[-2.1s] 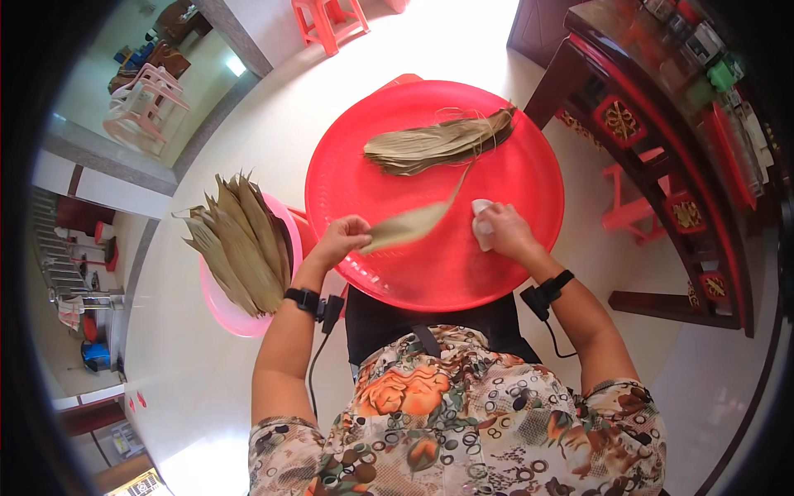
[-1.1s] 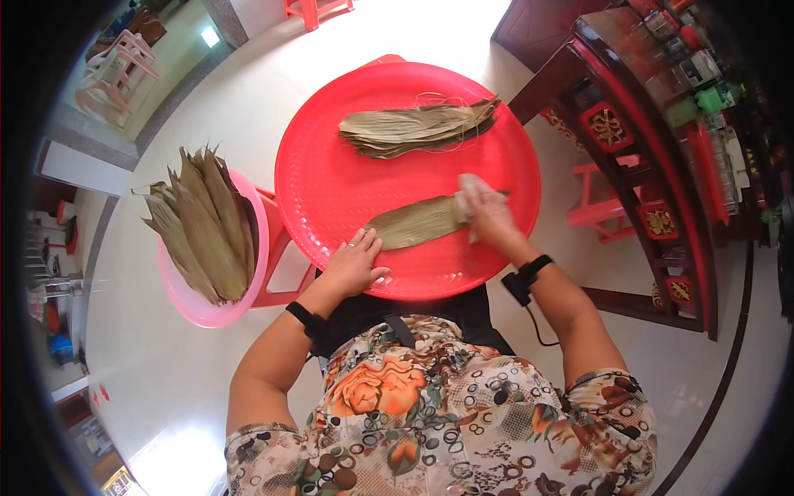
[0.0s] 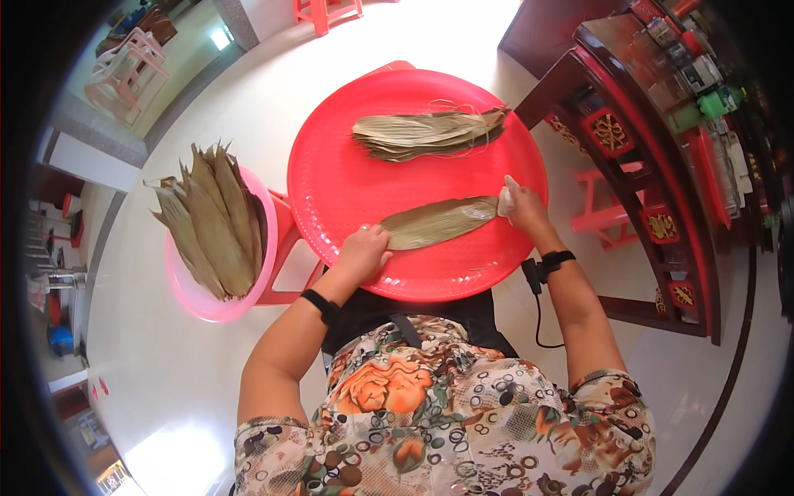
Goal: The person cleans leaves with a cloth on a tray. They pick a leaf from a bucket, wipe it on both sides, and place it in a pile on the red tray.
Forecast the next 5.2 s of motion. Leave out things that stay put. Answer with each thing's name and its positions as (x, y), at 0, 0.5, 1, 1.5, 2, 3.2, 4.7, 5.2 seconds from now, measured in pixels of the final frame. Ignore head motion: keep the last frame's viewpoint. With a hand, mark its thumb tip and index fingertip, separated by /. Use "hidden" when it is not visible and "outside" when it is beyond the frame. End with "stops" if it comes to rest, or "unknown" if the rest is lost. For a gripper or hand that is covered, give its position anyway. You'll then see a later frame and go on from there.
white cloth: (506, 198) (550, 160) (384, 228) (510, 219) (371, 233) (472, 194) (466, 198) (470, 201)
long green bamboo leaf: (439, 221) (422, 222) (439, 209) (431, 216) (436, 211) (435, 215) (184, 233) (189, 227)
left hand: (389, 256)/(386, 240) (371, 242)/(371, 239) (385, 278)/(375, 259) (385, 275)/(373, 249) (385, 278)/(384, 258) (400, 232)/(386, 238) (198, 284)/(195, 286) (217, 263)/(183, 247)
right hand: (513, 207)/(510, 180) (556, 174)/(563, 144) (390, 257)/(367, 241) (509, 193)/(513, 183) (380, 261)/(369, 235) (469, 211)/(468, 184) (469, 219)/(460, 188) (473, 218)/(466, 180)

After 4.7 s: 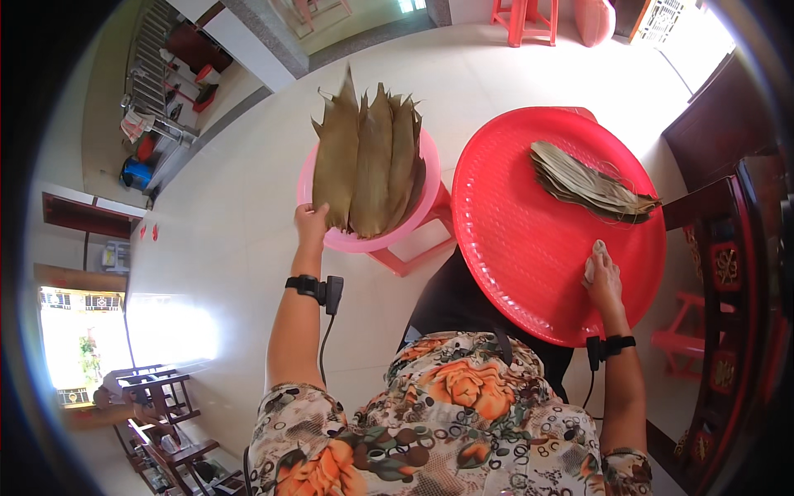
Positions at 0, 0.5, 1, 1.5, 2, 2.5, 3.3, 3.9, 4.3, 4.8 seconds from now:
white cloth: (594, 263) (596, 268) (594, 266) (593, 265) (637, 268) (517, 250) (545, 241) (614, 273) stops
broad green bamboo leaf: hidden hidden (596, 186) (582, 189) (556, 255) (567, 251) (583, 257) (562, 256) (556, 254) (555, 255)
left hand: (326, 201)/(320, 201) (355, 194)/(332, 163) (533, 179)/(549, 150) (525, 191)/(529, 188) (513, 298)/(523, 270) (503, 304)/(502, 267) (506, 300)/(509, 267) (511, 271)/(518, 250) (506, 258)/(504, 254) (503, 267)/(511, 251)
right hand: (586, 283)/(594, 251) (590, 283)/(602, 248) (580, 286)/(588, 260) (579, 287)/(587, 261) (626, 274)/(642, 259) (513, 274)/(509, 250) (548, 265)/(547, 241) (603, 287)/(618, 264) (607, 290)/(615, 267) (608, 290)/(615, 266)

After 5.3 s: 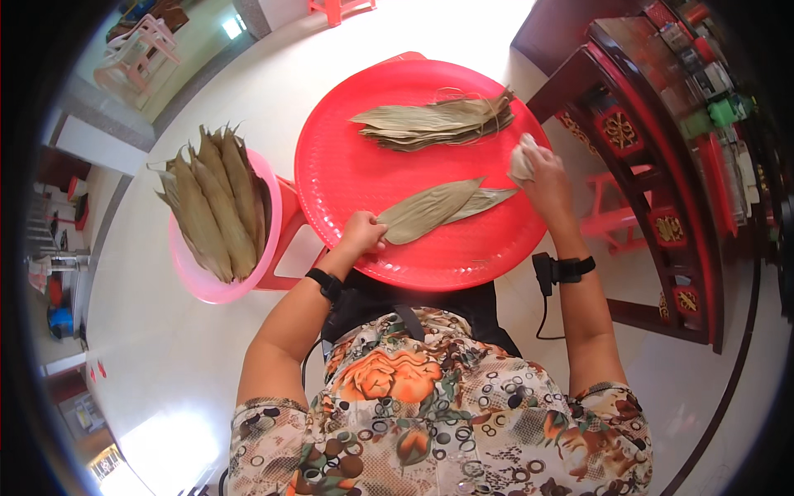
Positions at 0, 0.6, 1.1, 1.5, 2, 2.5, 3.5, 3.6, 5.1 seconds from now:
white cloth: (522, 161) (454, 196) (393, 211) (459, 187) (453, 192) (449, 193) (481, 189) (498, 186) (487, 188)
broad green bamboo leaf: (426, 210) (420, 216) (439, 207) (416, 216) (242, 189) (202, 218) hidden hidden hidden
narrow pale bamboo leaf: (471, 205) (471, 205) (471, 205) (471, 205) (471, 205) (471, 205) (441, 205) (446, 204) (434, 216)
left hand: (387, 228)/(382, 231) (386, 231)/(383, 233) (380, 233)/(378, 233) (383, 229)/(380, 227) (227, 237)/(224, 234) (217, 274)/(194, 258) (401, 263)/(398, 231) (403, 261)/(400, 230) (378, 232)/(379, 225)
right hand: (524, 178)/(525, 150) (456, 218)/(457, 185) (402, 257)/(389, 227) (457, 216)/(455, 188) (452, 228)/(445, 195) (449, 231)/(441, 197) (479, 218)/(470, 197) (494, 212)/(486, 190) (486, 210)/(477, 187)

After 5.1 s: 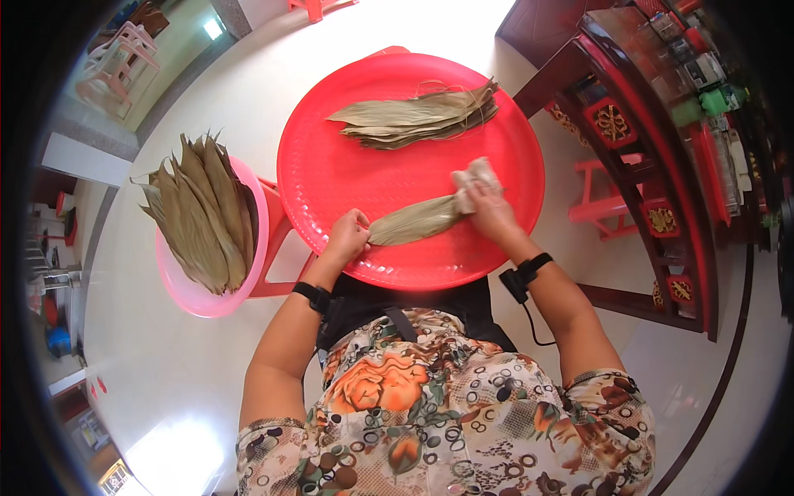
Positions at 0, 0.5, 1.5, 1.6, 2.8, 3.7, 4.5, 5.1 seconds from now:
white cloth: (475, 184) (398, 212) (491, 181) (491, 181) (489, 191) hidden (395, 215) (497, 187)
narrow pale bamboo leaf: (422, 219) (451, 206) (189, 237) (189, 237) hidden hidden hidden hidden
wide ribbed bamboo leaf: hidden hidden hidden hidden (408, 120) (449, 199) (451, 205) (438, 208)
left hand: (366, 233)/(367, 226) (364, 232)/(363, 225) (204, 288)/(194, 282) (205, 287)/(196, 281) (335, 147)/(346, 134) (403, 228)/(408, 197) (395, 272)/(386, 239) (394, 247)/(385, 229)
right hand: (475, 205)/(464, 183) (408, 238)/(395, 223) (483, 198)/(477, 165) (483, 198)/(477, 165) (472, 214)/(472, 197) (486, 202)/(482, 187) (414, 228)/(400, 211) (495, 207)/(493, 194)

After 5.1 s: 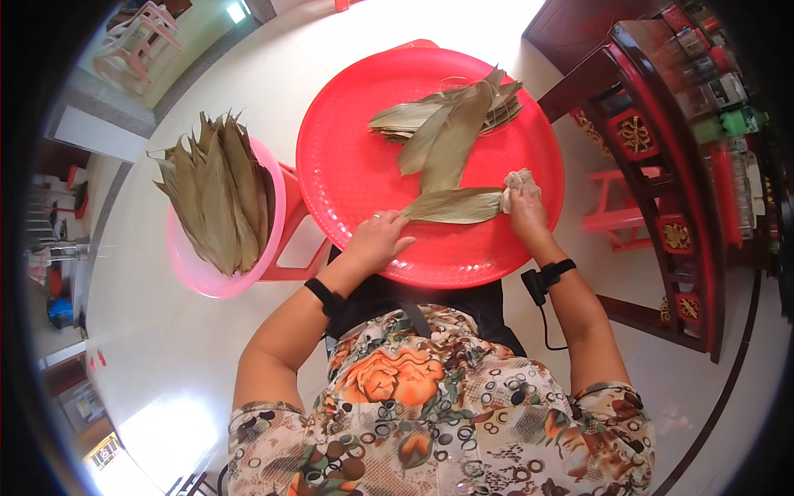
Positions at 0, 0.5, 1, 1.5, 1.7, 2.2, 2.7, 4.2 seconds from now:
left hand: (412, 240)/(404, 222) (399, 239)/(402, 220) (397, 243)/(395, 217) (399, 241)/(402, 214) (400, 238)/(403, 210) (399, 210)/(394, 203) (396, 212)/(396, 212) (393, 213)/(394, 205)

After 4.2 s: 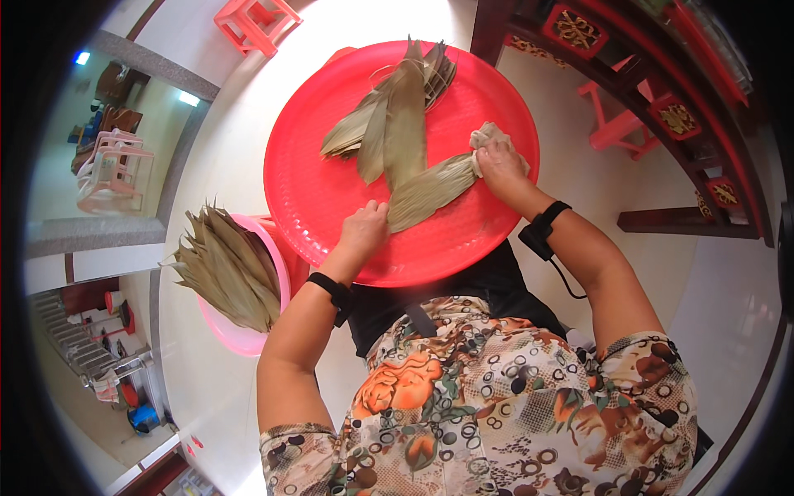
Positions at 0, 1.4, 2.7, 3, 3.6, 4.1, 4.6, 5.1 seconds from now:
white cloth: (490, 145) (491, 145) (397, 206) (394, 212) (414, 214) (507, 157) (533, 95) (388, 235)
wide ribbed bamboo leaf: (433, 190) (432, 190) (454, 186) (449, 189) (457, 183) (444, 191) (445, 186) (434, 181)
left hand: (383, 222)/(380, 214) (377, 217)/(382, 210) (408, 262)/(388, 232) (408, 265)/(388, 236) (401, 263)/(384, 234) (397, 235)/(388, 220) (386, 229)/(393, 230) (373, 228)/(361, 226)
right hand: (486, 161)/(485, 156) (486, 163)/(484, 156) (422, 244)/(392, 217) (422, 251)/(389, 225) (440, 246)/(409, 223) (499, 181)/(498, 157) (533, 100)/(536, 76) (411, 257)/(382, 226)

